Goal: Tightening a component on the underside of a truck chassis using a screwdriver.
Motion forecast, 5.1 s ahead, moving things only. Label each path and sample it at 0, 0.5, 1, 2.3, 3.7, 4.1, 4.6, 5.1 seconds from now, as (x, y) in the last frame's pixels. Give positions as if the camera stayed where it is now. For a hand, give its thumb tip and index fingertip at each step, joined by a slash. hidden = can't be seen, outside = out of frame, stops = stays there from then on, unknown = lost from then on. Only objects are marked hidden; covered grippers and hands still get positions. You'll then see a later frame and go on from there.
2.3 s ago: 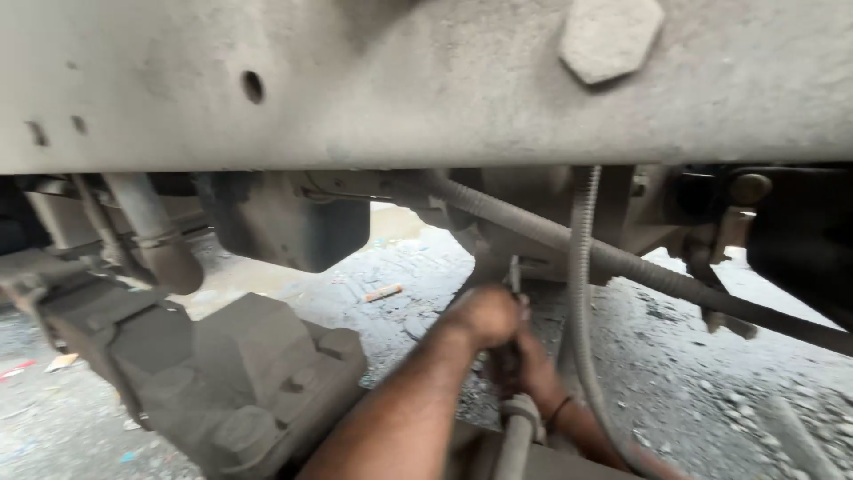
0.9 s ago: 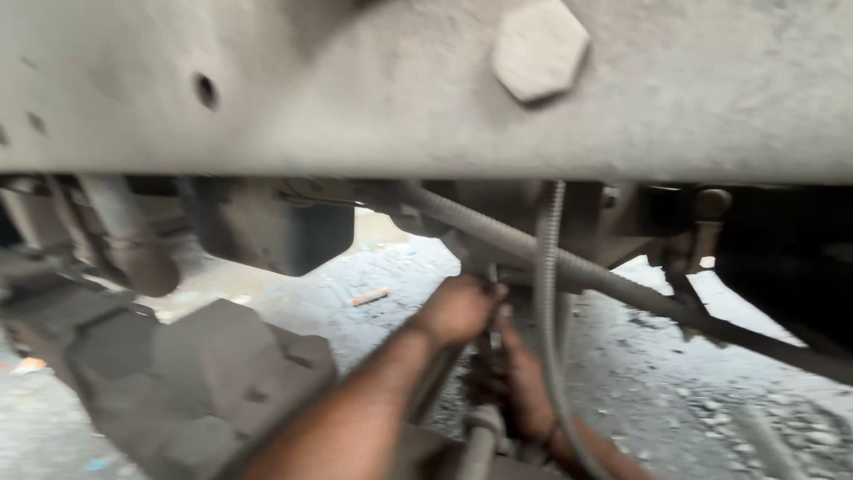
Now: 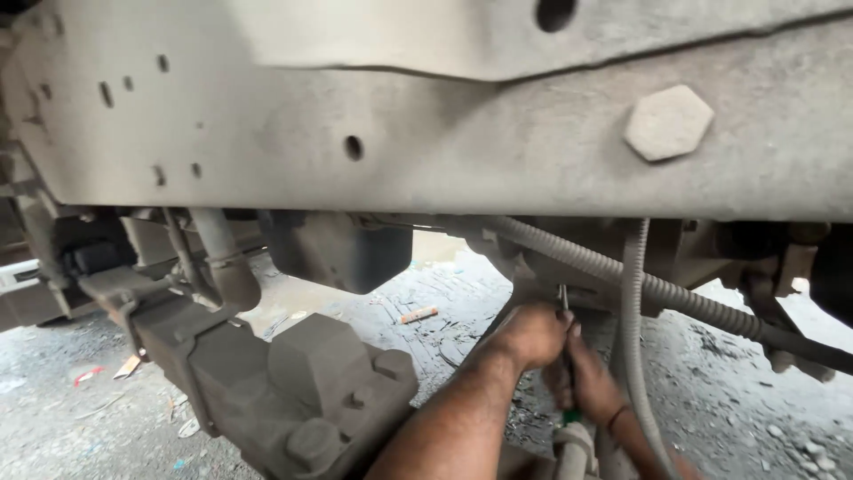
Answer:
green-handled screwdriver: (568, 356) (561, 365) (565, 380) (583, 372) (580, 359) (561, 360) (569, 385) (589, 366)
left hand: (571, 314)/(563, 330) (582, 315)/(570, 332) (580, 310)/(570, 330) (578, 319)/(567, 332) (578, 315)/(574, 326) (584, 310)/(584, 337) (595, 321)/(587, 355) (587, 331)/(573, 350)
right hand: (580, 327)/(562, 375) (582, 324)/(572, 379) (584, 328)/(580, 389) (590, 337)/(591, 399) (560, 374)/(574, 398) (546, 368)/(548, 386) (555, 374)/(565, 407) (575, 382)/(573, 388)

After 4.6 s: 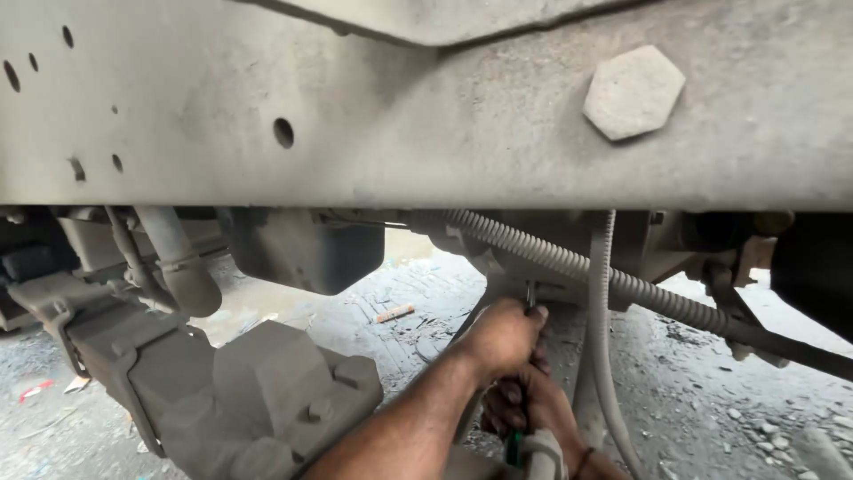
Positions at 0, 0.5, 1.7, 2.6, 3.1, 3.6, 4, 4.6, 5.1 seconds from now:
green-handled screwdriver: (524, 371) (544, 351) (517, 350) (515, 353) (526, 340) (523, 348) (506, 357) (507, 354) (528, 342)
left hand: (549, 307)/(541, 341) (542, 317)/(528, 336) (527, 309)/(517, 312) (531, 309)/(516, 327) (532, 303)/(520, 321) (534, 309)/(525, 326) (533, 305)/(526, 325) (535, 292)/(524, 329) (534, 304)/(524, 309)
right hand: (510, 360)/(520, 392) (531, 367)/(529, 373) (523, 330)/(507, 350) (519, 336)/(502, 370) (524, 337)/(523, 351) (532, 332)/(523, 365) (503, 365)/(489, 377) (516, 323)/(510, 358) (530, 318)/(521, 368)

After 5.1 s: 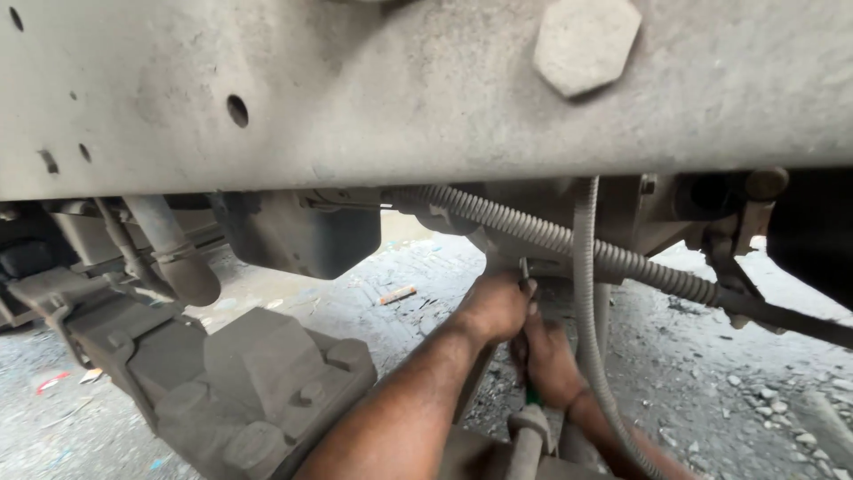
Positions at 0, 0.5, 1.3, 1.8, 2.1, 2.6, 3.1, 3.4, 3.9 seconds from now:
green-handled screwdriver: (528, 333) (515, 361) (532, 335) (512, 350) (521, 341) (523, 352) (518, 350) (522, 340) (526, 340)
left hand: (533, 294)/(523, 300) (535, 287)/(527, 313) (533, 294)/(524, 307) (537, 284)/(528, 313) (536, 298)/(521, 314) (542, 288)/(536, 317) (537, 290)/(531, 305) (531, 302)/(521, 319) (536, 287)/(524, 313)
right hand: (529, 309)/(521, 359) (526, 318)/(512, 371) (527, 308)/(522, 359) (536, 308)/(517, 356) (531, 321)/(521, 357) (533, 319)/(519, 357) (533, 310)/(519, 359) (511, 333)/(515, 334) (536, 307)/(525, 355)

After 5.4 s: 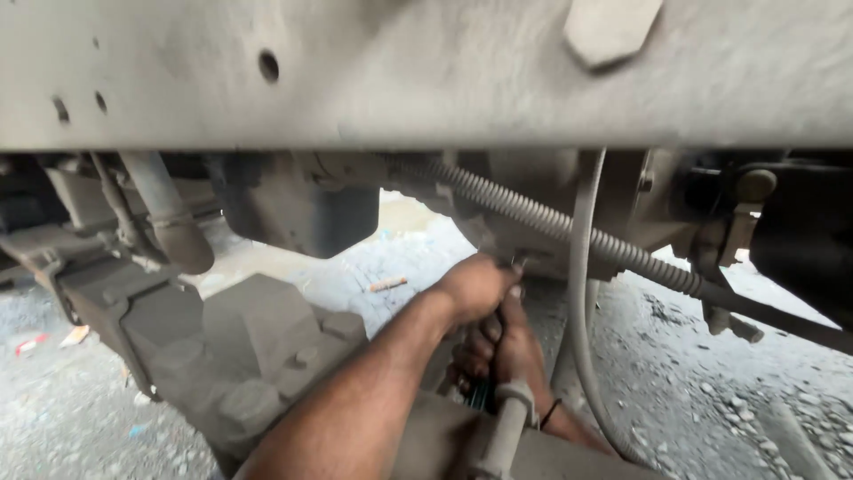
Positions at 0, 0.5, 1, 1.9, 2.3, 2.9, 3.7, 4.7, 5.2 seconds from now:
green-handled screwdriver: (497, 333) (502, 334) (513, 317) (506, 333) (511, 341) (499, 338) (522, 318) (516, 336) (506, 330)
left hand: (523, 276)/(511, 303) (524, 270)/(512, 296) (524, 263)/(512, 283) (526, 272)/(517, 297) (531, 268)/(517, 294) (528, 264)/(513, 298) (531, 274)/(521, 292) (533, 266)/(520, 288) (533, 264)/(523, 299)
right hand: (515, 288)/(499, 341) (518, 296)/(497, 344) (521, 291)/(508, 339) (517, 300)/(498, 343) (523, 299)/(516, 348) (516, 299)/(499, 347) (531, 292)/(518, 342) (527, 297)/(516, 348) (520, 288)/(513, 339)

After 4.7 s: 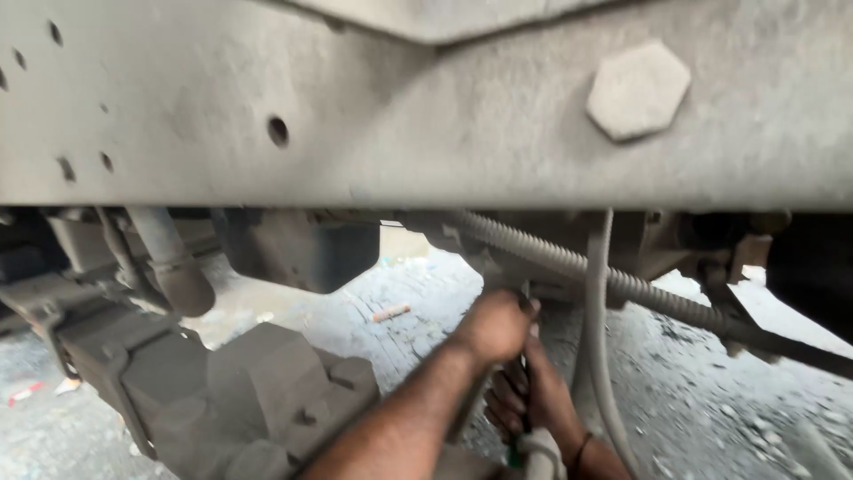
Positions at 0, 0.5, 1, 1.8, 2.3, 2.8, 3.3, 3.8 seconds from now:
green-handled screwdriver: (522, 368) (512, 363) (517, 376) (507, 357) (513, 368) (508, 362) stops
right hand: (531, 328)/(523, 381) (524, 319)/(519, 372) (528, 331)/(517, 382) (522, 322)/(508, 369) (528, 325)/(511, 374) (523, 325)/(509, 380) (522, 315)/(508, 371) (523, 311)/(508, 368)

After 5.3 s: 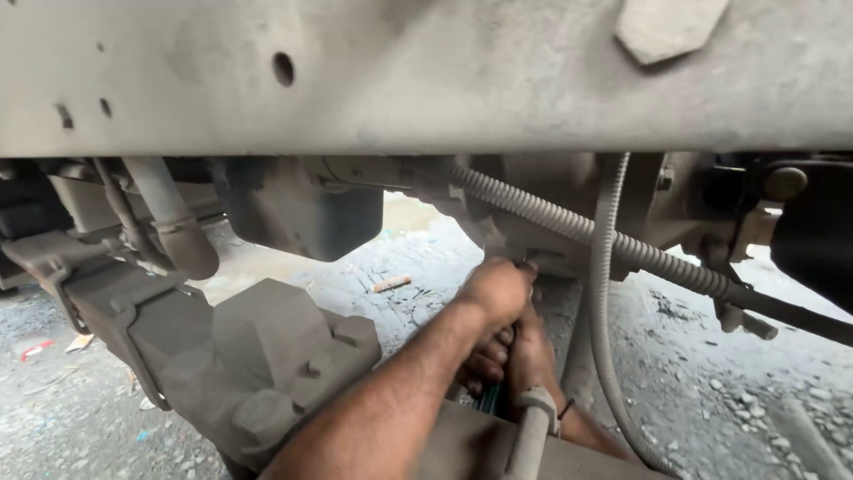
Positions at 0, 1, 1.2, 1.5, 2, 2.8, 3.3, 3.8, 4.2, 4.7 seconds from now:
green-handled screwdriver: (507, 336) (534, 328) (536, 333) (544, 324) (524, 330) (540, 336) (533, 326) (516, 336) (538, 320) (525, 329)
left hand: (536, 268)/(534, 304) (540, 279)/(532, 295) (545, 281)/(532, 297) (545, 269)/(530, 285) (529, 295)/(514, 304) (539, 279)/(528, 289) (538, 284)/(527, 305) (532, 279)/(517, 298) (539, 276)/(532, 297) (536, 282)/(522, 309)
right hand: (527, 298)/(512, 347) (538, 301)/(529, 346) (542, 301)/(527, 350) (548, 293)/(541, 340) (533, 300)/(520, 348) (541, 303)/(539, 347) (538, 299)/(528, 344) (537, 292)/(524, 349) (541, 291)/(533, 334) (542, 297)/(528, 348)

